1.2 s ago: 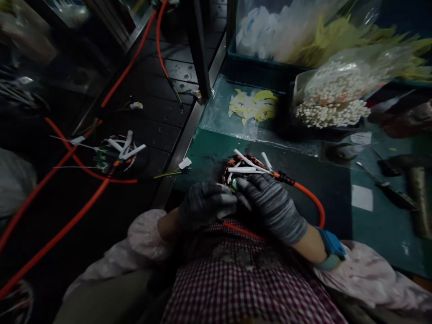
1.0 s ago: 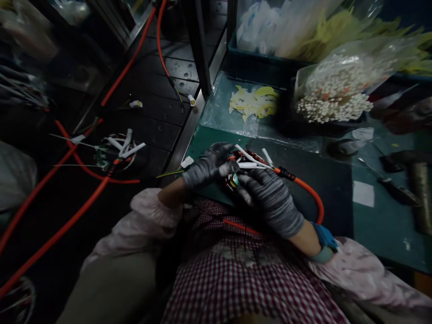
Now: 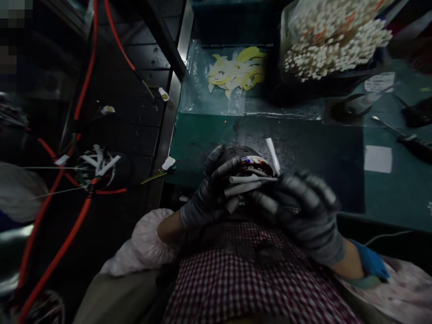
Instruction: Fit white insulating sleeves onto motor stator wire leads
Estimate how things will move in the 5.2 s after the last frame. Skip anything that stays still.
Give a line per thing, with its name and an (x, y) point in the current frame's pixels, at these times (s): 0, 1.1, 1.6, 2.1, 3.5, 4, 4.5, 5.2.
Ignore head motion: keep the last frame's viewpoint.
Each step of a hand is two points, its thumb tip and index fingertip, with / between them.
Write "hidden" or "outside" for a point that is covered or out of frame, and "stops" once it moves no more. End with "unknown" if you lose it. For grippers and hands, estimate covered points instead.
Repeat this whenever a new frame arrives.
wound motor stator with orange cable and white sleeves: (247, 178) (253, 175) (275, 168) (275, 166) (245, 147) stops
thin white cable tie: hidden hidden hidden hidden hidden hidden (270, 190) (253, 159)
right hand: (259, 198)/(248, 193) (259, 182)/(268, 153) (278, 187)/(268, 182) (274, 186)/(269, 176) (330, 78)/(344, 75) unknown

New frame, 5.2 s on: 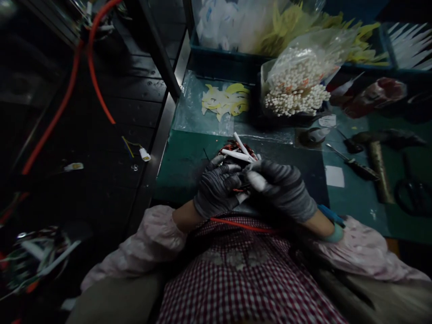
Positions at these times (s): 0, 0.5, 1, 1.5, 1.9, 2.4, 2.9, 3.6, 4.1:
wound motor stator with orange cable and white sleeves: (238, 167) (238, 167) (240, 168) (238, 166) (232, 167) (232, 168) (229, 169) (228, 168) (226, 170)
thin white cable tie: (244, 176) (249, 185) (248, 186) (257, 175) (263, 167) (263, 168) hidden hidden hidden
thin white cable tie: hidden hidden hidden hidden hidden hidden (286, 174) (239, 197) (234, 178)
left hand: (248, 190)/(245, 182) (250, 192)/(243, 183) (247, 190)/(249, 180) (231, 187)/(240, 183) (219, 185)/(226, 184) (228, 187)/(225, 180) (229, 188)/(225, 180) (235, 193)/(230, 182) (234, 190)/(229, 182)
right hand: (245, 173)/(238, 172) (254, 179)/(250, 177) (248, 212)/(243, 210) (256, 159)/(259, 141) (235, 163)/(224, 150) (271, 106)/(272, 103) (332, 140)/(319, 120) (249, 215)/(242, 205) (235, 170)/(228, 172)

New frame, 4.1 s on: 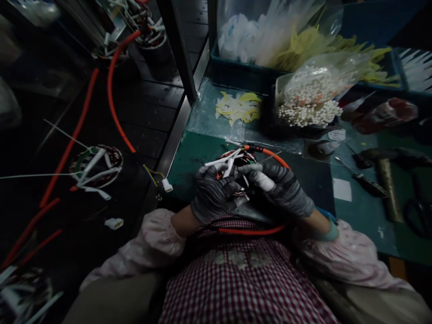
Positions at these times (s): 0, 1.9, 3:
wound motor stator with orange cable and white sleeves: (236, 174) (236, 171) (247, 198)
small plastic glue bottle: (324, 148) (323, 145) (267, 217)
left hand: (242, 194)/(237, 186) (233, 169)/(231, 153) (238, 200)/(253, 188)
right hand: (247, 173)/(238, 175) (324, 142)/(330, 143) (255, 218)/(257, 209)

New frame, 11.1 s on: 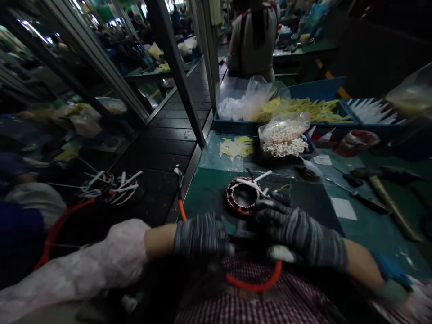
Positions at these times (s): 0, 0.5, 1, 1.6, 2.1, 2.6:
wound motor stator with orange cable and white sleeves: (244, 196) (238, 205) (238, 205) (249, 199) (237, 200) (236, 204)
left hand: (223, 259)/(226, 249) (223, 210)/(239, 215) (233, 215)/(233, 204) (269, 204)/(269, 203) (265, 212)/(271, 205) (229, 148)/(225, 147)
right hand: (266, 250)/(257, 238) (265, 215)/(251, 215) (258, 213)/(255, 208) (282, 218)/(282, 203) (279, 194)/(283, 195) (272, 204)/(264, 198)

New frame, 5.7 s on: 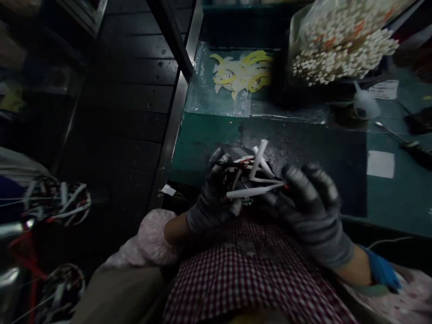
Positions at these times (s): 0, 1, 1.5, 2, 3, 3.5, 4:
wound motor stator with orange cable and white sleeves: (246, 178) (267, 173) (283, 167) (237, 150) (237, 150) (240, 151) (241, 150)
thin white cable tie: hidden hidden hidden hidden hidden (264, 178) (262, 189)
left hand: (246, 203)/(230, 162) (266, 189)/(265, 151) (270, 185)/(285, 145) (236, 164)/(232, 120) (230, 170)/(241, 163) (245, 173)/(244, 166) (247, 173)/(243, 167)

